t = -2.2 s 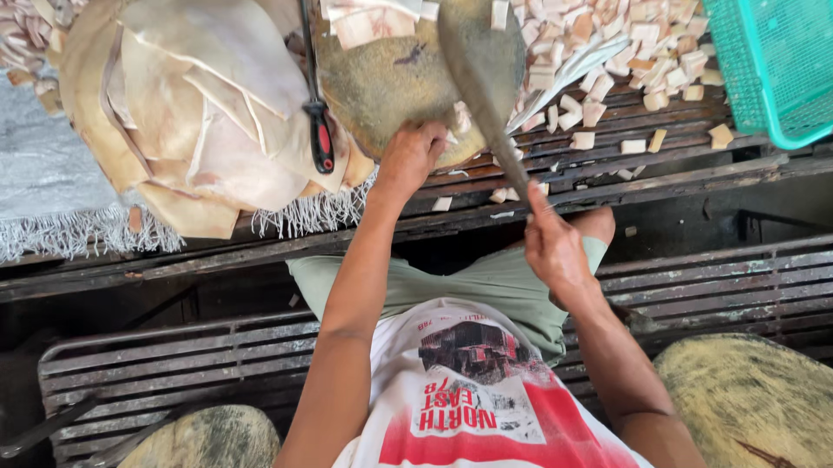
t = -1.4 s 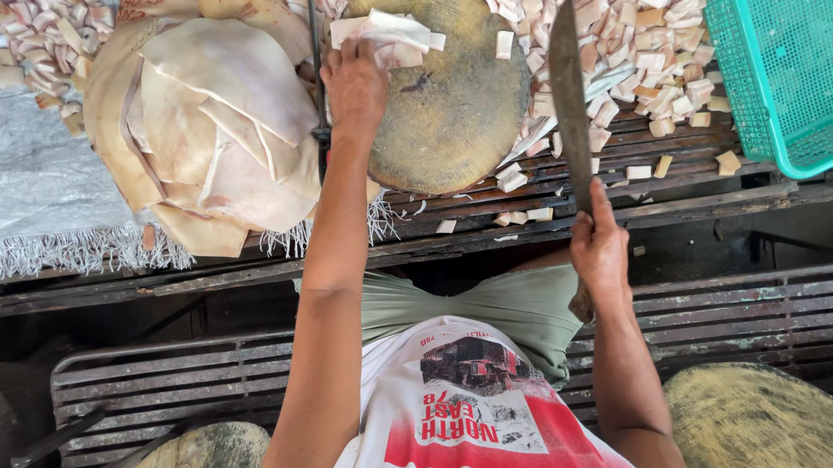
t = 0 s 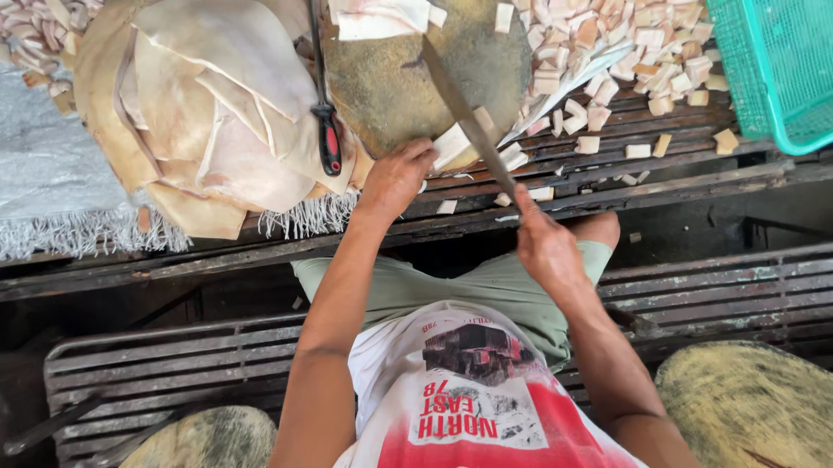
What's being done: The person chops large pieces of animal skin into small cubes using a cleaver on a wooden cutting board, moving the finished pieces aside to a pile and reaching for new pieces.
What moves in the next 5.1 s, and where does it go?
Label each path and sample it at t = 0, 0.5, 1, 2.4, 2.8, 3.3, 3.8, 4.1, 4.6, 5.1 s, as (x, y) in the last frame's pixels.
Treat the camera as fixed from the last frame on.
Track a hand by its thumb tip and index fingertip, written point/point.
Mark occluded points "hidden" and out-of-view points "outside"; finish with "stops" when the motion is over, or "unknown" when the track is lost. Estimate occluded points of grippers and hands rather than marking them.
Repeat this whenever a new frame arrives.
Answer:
long cleaver with wooden handle: (484, 143) (480, 141) (472, 144) (540, 140) (526, 148) (565, 130) (532, 125) (469, 143) (462, 150) (456, 155)
white skin strip: (377, 25) (377, 25) (377, 25) (408, 29) (453, 137) (445, 140) (444, 147) (446, 145) (443, 143) (438, 148)
left hand: (422, 168)/(433, 153) (430, 166)/(437, 155) (422, 160)/(427, 151) (403, 41)/(402, 27) (446, 142)/(439, 128) (432, 166)/(429, 138) (437, 162)/(432, 137) (441, 164)/(434, 142) (443, 161)/(437, 151) (439, 168)/(432, 156)
right hand: (526, 223)/(525, 185) (524, 224)/(524, 184) (514, 235)/(513, 195) (549, 215)/(563, 176) (537, 228)/(551, 186) (561, 225)/(584, 191) (551, 217)/(564, 177) (519, 222)/(524, 183) (514, 227)/(518, 187) (510, 233)/(509, 193)

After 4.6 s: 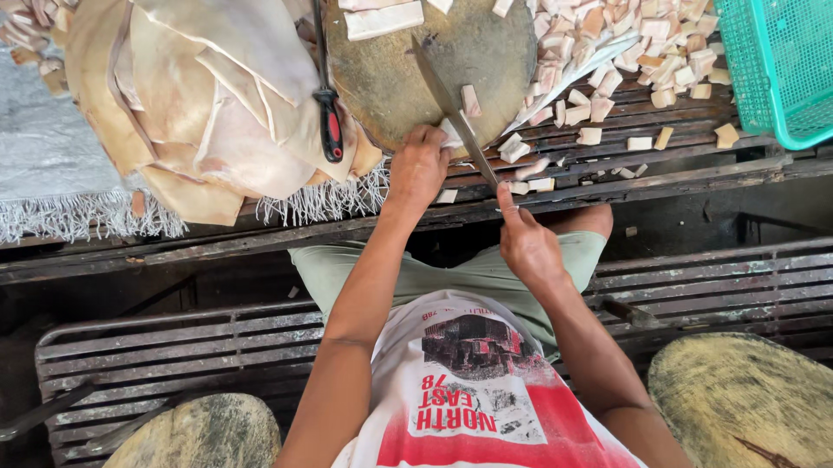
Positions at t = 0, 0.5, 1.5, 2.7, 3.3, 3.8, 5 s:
long cleaver with wooden handle: (469, 140) (462, 145) (545, 124) (487, 134) (503, 115) (489, 137) (548, 129)
pale rectangular skin strip: (384, 21) (384, 21) (420, 41) (463, 127) (454, 128) (462, 128) hidden
wide pinkish skin piece: (375, 4) (375, 4) (375, 4) (375, 4) (375, 4) (375, 4) (412, 14)
left hand: (448, 151)/(442, 140) (444, 158)/(437, 146) (413, 77)/(407, 47) (448, 158)/(444, 137) (452, 155)/(443, 135) (416, 128)/(417, 101) (403, 45)/(401, 17)
right hand: (518, 219)/(524, 179) (514, 225)/(515, 184) (557, 195)/(568, 157) (523, 218)/(523, 174) (535, 213)/(541, 174) (522, 221)/(526, 180) (558, 206)/(572, 169)

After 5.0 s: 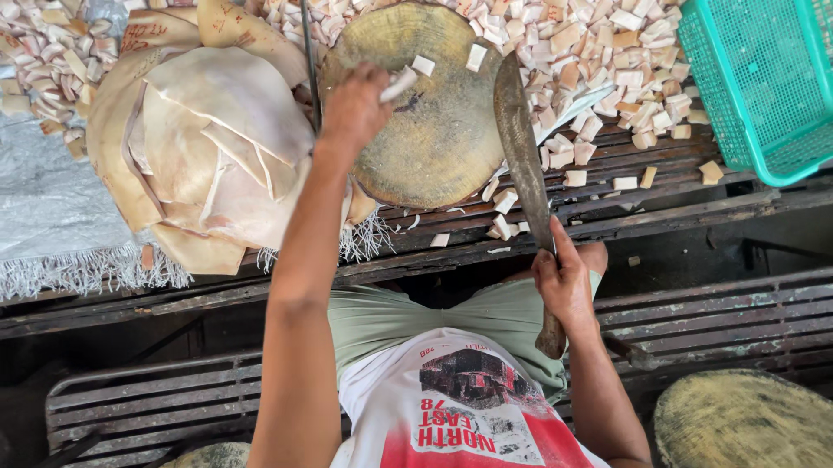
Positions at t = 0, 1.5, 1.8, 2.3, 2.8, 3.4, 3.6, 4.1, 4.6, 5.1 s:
long cleaver with wooden handle: (528, 182) (491, 187) (589, 165) (566, 170) (567, 170) (537, 172) (476, 194) (469, 209) (508, 181) (468, 183)
wide pinkish skin piece: (394, 86) (453, 183) (459, 174) (460, 177) (460, 176) (458, 176) (455, 181) (467, 174) hidden hidden
ragged pink skin scrap: hidden (388, 139) (388, 139) (388, 139) (388, 139) (388, 139) (388, 139) (391, 131) (442, 166) (435, 183)
left hand: (388, 113)/(385, 88) (451, 200)/(443, 167) (449, 197)/(445, 162) (445, 197)/(443, 175) (453, 195)/(447, 175) (451, 198)/(442, 179) (449, 200)/(441, 181) (383, 136)/(372, 93) (432, 171)/(432, 163) (427, 190)/(423, 166)
right hand: (544, 255)/(555, 218) (524, 260)/(528, 223) (559, 247)/(581, 219) (556, 252)/(575, 220) (555, 257)/(576, 225) (538, 261)/(553, 232) (518, 267)/(516, 228) (519, 287)/(518, 248) (535, 252)/(540, 218) (516, 257)/(518, 221)

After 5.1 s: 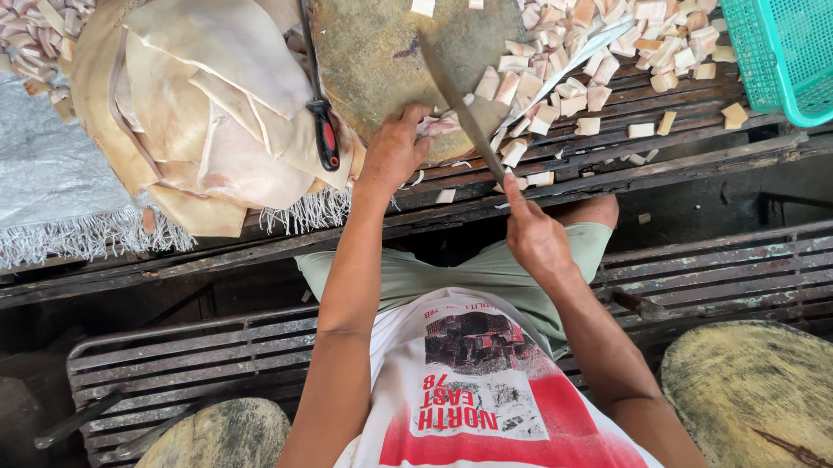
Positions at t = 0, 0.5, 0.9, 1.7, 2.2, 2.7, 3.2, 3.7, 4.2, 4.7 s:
long cleaver with wooden handle: (474, 130) (469, 124) (568, 113) (449, 149) (470, 147) (413, 90) (318, 86) (527, 98) (521, 119) (533, 114)
ragged pink skin scrap: (439, 125) (434, 128) (425, 130) (416, 145) hidden hidden hidden hidden hidden hidden
large white skin sheet: (219, 47) (219, 47) (219, 47) (219, 47) (219, 47) (219, 47) (182, 27) (430, 85) (472, 84) (462, 94)
long narrow white skin strip: hidden hidden hidden hidden hidden hidden hidden hidden (457, 105) (453, 130)
left hand: (430, 140)/(426, 114) (421, 139)/(418, 122) (422, 147)/(413, 123) (418, 154)/(410, 141) (382, 137)/(372, 123) (265, 92)/(196, 78) (232, 41)/(182, 36) (454, 121)/(455, 92) (441, 141)/(440, 102) (450, 125)/(439, 117)
right hand: (524, 209)/(527, 170) (515, 212)/(518, 174) (555, 207)/(571, 173) (499, 227)/(494, 185) (531, 222)/(524, 181) (439, 150)/(438, 96) (357, 135)/(350, 90) (525, 169)/(544, 120) (538, 191)/(547, 149) (539, 180)/(555, 139)

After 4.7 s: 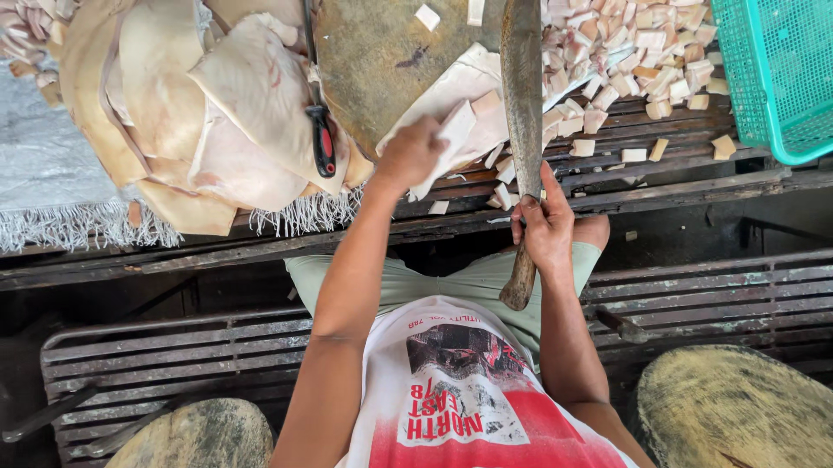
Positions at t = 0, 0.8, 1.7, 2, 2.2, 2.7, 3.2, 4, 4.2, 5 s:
long cleaver with wooden handle: (525, 137) (547, 120) (532, 124) (513, 131) (483, 138) (524, 138) (474, 153) (612, 125) (447, 142) (495, 127)
large white skin sheet: (456, 110) (459, 110) (452, 112) (446, 106) (448, 99) (446, 100) (448, 118) (444, 128) (407, 159) (440, 133)
long narrow white skin strip: (445, 146) (367, 65) stops
left hand: (442, 141)/(432, 131) (495, 87)/(484, 74) (447, 148)/(398, 100) (420, 116)/(400, 87) (413, 119)/(374, 79) (415, 131)/(367, 94) (406, 147)/(361, 112) (403, 172)/(361, 135) (399, 172)/(361, 134) (431, 144)/(392, 114)
right hand: (527, 202)/(545, 162) (538, 187)/(563, 149) (529, 188)/(550, 147) (527, 207)/(538, 167) (515, 224)/(519, 185) (542, 231)/(563, 196) (519, 246)/(517, 208) (529, 224)/(550, 201) (497, 232)/(492, 189) (517, 215)/(526, 177)

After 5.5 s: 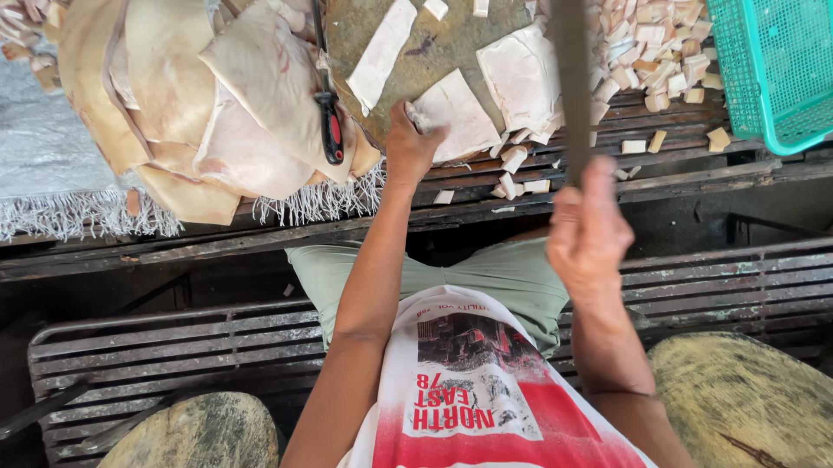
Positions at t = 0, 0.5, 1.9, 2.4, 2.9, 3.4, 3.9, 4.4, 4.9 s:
long cleaver with wooden handle: (575, 104) (495, 122) (470, 123) (506, 105) (556, 118) (541, 117) (598, 119) (587, 122) (486, 128)
large white skin sheet: (453, 117) (444, 133) (455, 135) (470, 116) (473, 95) (399, 49) (368, 41) stops
squarish white skin slab: (521, 77) (521, 77) (521, 77) (521, 77) (521, 77) (521, 77) (545, 53) (525, 54) (460, 105)
left hand: (444, 127)/(404, 100) (450, 130)/(427, 104) (457, 126)/(435, 95) (483, 112)/(465, 85) (499, 104)/(469, 46) (425, 40)/outside (528, 77)/(492, 60) (503, 65)/(489, 44) (440, 114)/(412, 95)
right hand: (569, 201)/(601, 172) (527, 203)/(530, 162) (500, 210)/(503, 162) (513, 171)/(526, 124) (547, 178)/(573, 139) (534, 178)/(561, 136) (574, 181)/(609, 148) (567, 190)/(597, 154) (521, 216)/(521, 175)

